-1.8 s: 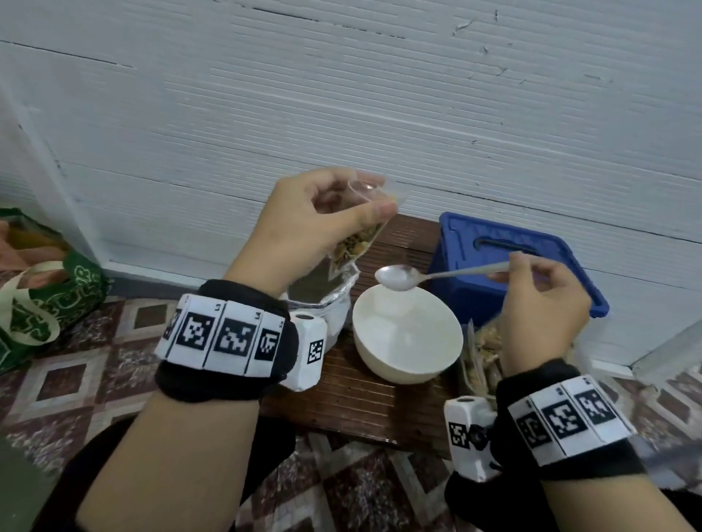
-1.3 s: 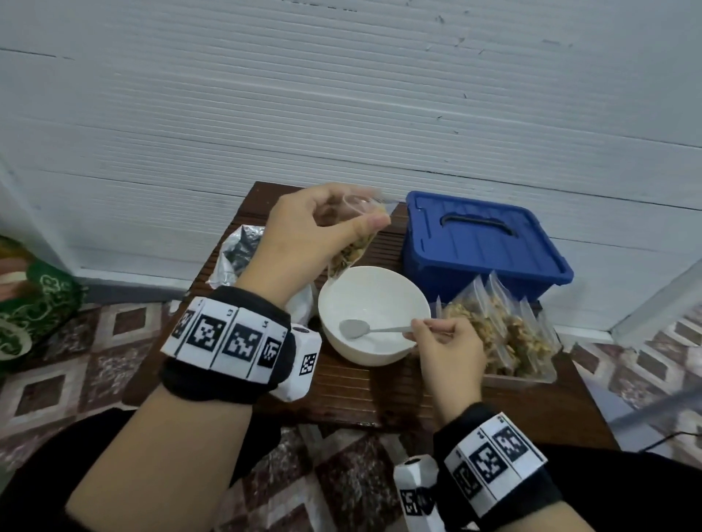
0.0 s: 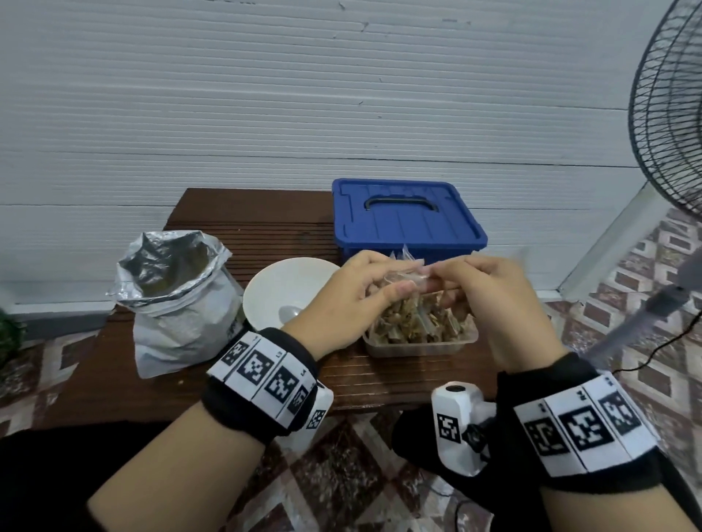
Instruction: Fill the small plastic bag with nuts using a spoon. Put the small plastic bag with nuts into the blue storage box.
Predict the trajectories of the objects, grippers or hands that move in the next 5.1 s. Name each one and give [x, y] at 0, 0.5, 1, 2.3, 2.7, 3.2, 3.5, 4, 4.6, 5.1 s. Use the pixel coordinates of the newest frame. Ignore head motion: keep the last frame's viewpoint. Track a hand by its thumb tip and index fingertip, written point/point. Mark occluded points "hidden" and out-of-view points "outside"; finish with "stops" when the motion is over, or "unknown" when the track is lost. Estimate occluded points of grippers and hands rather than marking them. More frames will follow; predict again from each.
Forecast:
small zip bag of nuts: [408, 298] [442, 306] [461, 292] [469, 273] [455, 275] [454, 269] stops
silver foil pouch of nuts: [179, 304] [179, 304] [179, 304] [179, 304] [179, 304] [179, 304] [179, 304] [179, 304] [179, 296] [164, 302]
left hand: [412, 285]/[426, 260] [456, 286]/[475, 268] [475, 264]/[489, 248] [367, 243]/[374, 243] [365, 244]/[372, 245] [354, 241]/[362, 241] [324, 214]/[334, 207] [115, 206]/[117, 208] [154, 262]/[155, 252] [134, 247]/[127, 232]
right hand: [432, 266]/[420, 277] [454, 318]/[446, 299] [478, 289]/[472, 285] [473, 275]/[475, 282] [458, 279]/[458, 285] [482, 273]/[463, 265] [501, 242]/[489, 227] [264, 226]/[254, 219] [205, 258]/[216, 235] [189, 263]/[201, 222]

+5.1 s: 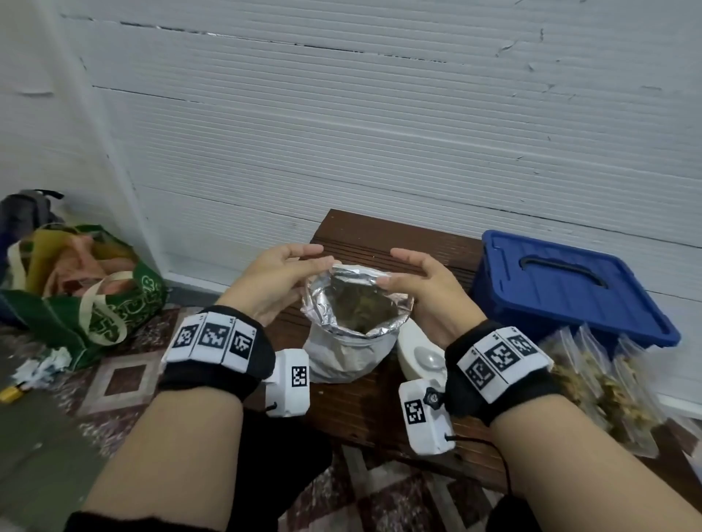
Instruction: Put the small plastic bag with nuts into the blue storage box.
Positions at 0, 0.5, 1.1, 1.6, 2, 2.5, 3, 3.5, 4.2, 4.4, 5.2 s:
silver foil pouch of nuts: [353, 324] [351, 317] [344, 310] [343, 314] [339, 316] [336, 308] [332, 306] [336, 310] stops
left hand: [335, 268]/[326, 253] [346, 266]/[329, 246] [325, 270]/[302, 251] [313, 265]/[296, 244] [309, 259]/[288, 235] [297, 265]/[283, 234] [299, 281]/[286, 246] [303, 270]/[298, 253] [283, 253]/[267, 239] [286, 252]/[272, 242] [289, 258]/[277, 238]
right hand: [375, 292]/[387, 257] [382, 268]/[390, 253] [383, 284]/[404, 256] [397, 284]/[402, 247] [397, 272]/[406, 245] [406, 284]/[404, 253] [391, 306]/[381, 273] [402, 279]/[390, 269] [408, 274]/[399, 282] [401, 269]/[393, 274] [393, 270]/[391, 277]

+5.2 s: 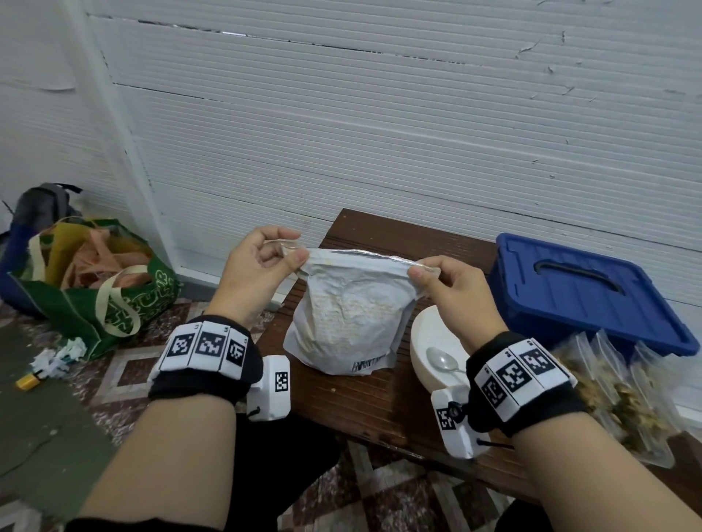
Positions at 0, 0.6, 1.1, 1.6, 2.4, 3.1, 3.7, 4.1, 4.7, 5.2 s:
metal spoon: [451, 364] [451, 364] [451, 364] [451, 364] [451, 364] [451, 364] [478, 382] [457, 364] [372, 311] [358, 315]
silver foil pouch of nuts: [353, 310] [356, 316] [353, 319] [350, 322] [355, 316] [358, 315] [361, 308] [361, 261] [374, 236] [375, 236]
white bowl: [441, 350] [441, 350] [441, 350] [441, 350] [441, 350] [441, 350] [478, 363] [454, 344] [363, 296] [342, 300]
left hand: [307, 256]/[297, 237] [323, 272]/[309, 245] [339, 275]/[325, 245] [336, 278]/[322, 257] [322, 273]/[309, 251] [328, 273]/[324, 244] [367, 253]/[364, 252] [355, 203]/[354, 205] [373, 188]/[371, 186] [374, 195]/[373, 171]
right hand: [409, 271]/[407, 278] [397, 271]/[400, 277] [373, 267]/[376, 271] [355, 265]/[360, 272] [411, 268]/[387, 268] [461, 274]/[459, 265] [489, 392]/[527, 377] [481, 381]/[499, 364] [403, 320]/[406, 295] [390, 309]/[416, 291]

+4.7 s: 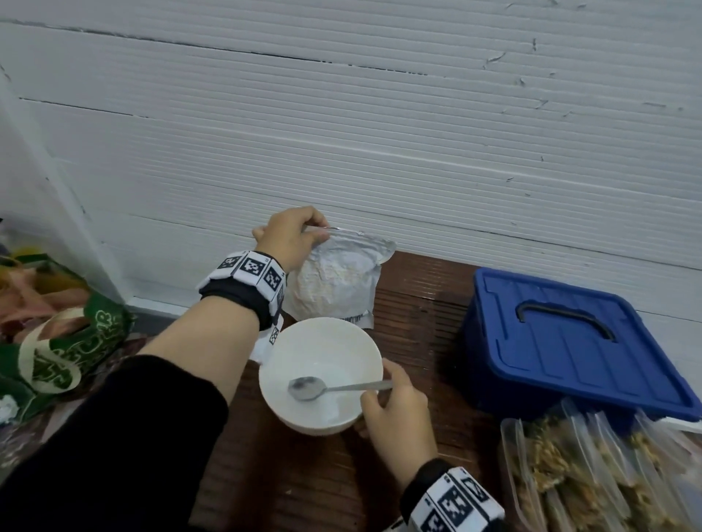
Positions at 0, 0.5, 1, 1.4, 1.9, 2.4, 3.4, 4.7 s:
metal spoon: [335, 387] [320, 385] stops
white bowl: [321, 374] [300, 372] stops
blue box lid with handle: [576, 338] [576, 338] [576, 338] [576, 338] [576, 338] [576, 338] [570, 369] [516, 270]
blue storage box: [554, 395] [554, 395] [554, 395] [554, 395] [554, 395] [554, 395] [561, 440] [571, 375]
clear tray of bagged nuts: [598, 483] [598, 483] [598, 483] [598, 483] [591, 503] outside stops
left hand: [329, 233]/[326, 232] [330, 243]/[328, 213] [450, 289]/[450, 251] [523, 419]/[503, 394] [525, 430]/[516, 435] [505, 415]/[476, 431] [485, 352]/[469, 364] [466, 270]/[447, 262]
right hand: [371, 398]/[374, 362] [355, 386]/[385, 353] [525, 399]/[541, 368] outside [698, 458]/[646, 486] outside/[681, 493] [682, 419]/[675, 413] [583, 302]/[583, 291]

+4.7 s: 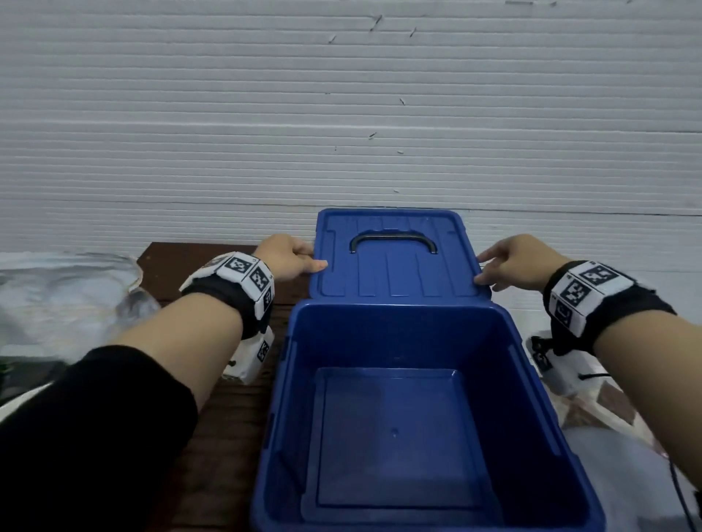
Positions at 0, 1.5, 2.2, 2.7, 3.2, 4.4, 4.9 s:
small zip bag of nuts: outside outside outside outside outside outside [496, 422]
blue box lid with handle: [395, 255] [382, 280] stops
left hand: [327, 266]/[312, 257] [322, 365]/[326, 347] outside outside outside [476, 490]/[476, 495] [315, 357]/[307, 328]
right hand: [476, 285]/[478, 268] [460, 430]/[463, 448] outside outside outside [504, 494]/[510, 525] [503, 372]/[498, 372]

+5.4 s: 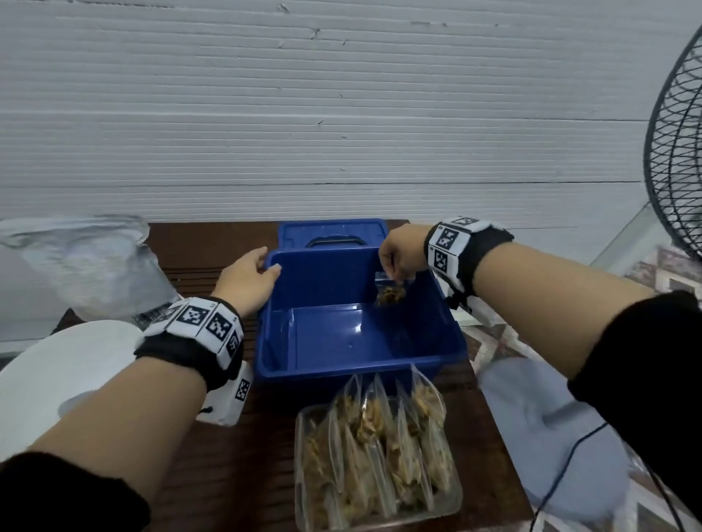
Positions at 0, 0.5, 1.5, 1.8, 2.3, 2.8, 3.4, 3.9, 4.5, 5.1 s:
small zip bag of nuts: [427, 398] [427, 398] [427, 398] [425, 394] [402, 361] [393, 358] [395, 354] [401, 294] [394, 298] [389, 298]
small zip bag of nuts: [391, 290] [388, 295] [403, 318] [403, 318] [403, 318] [403, 318] [403, 318] hidden hidden hidden
left hand: [278, 265]/[265, 248] [273, 263]/[271, 254] [290, 285]/[265, 262] [334, 314]/[324, 291] [390, 359]/[394, 348] [391, 350]/[387, 351] [390, 345]/[385, 348] [288, 292]/[291, 288] [281, 298]/[268, 267] [281, 300]/[266, 266]
right hand: [400, 279]/[393, 280] [397, 278]/[393, 271] [392, 340]/[438, 363] [430, 401]/[457, 409] [431, 355]/[428, 362] [432, 347]/[422, 335] [409, 346]/[415, 357] [406, 279]/[406, 278] [414, 288]/[403, 287] [403, 281]/[400, 269]

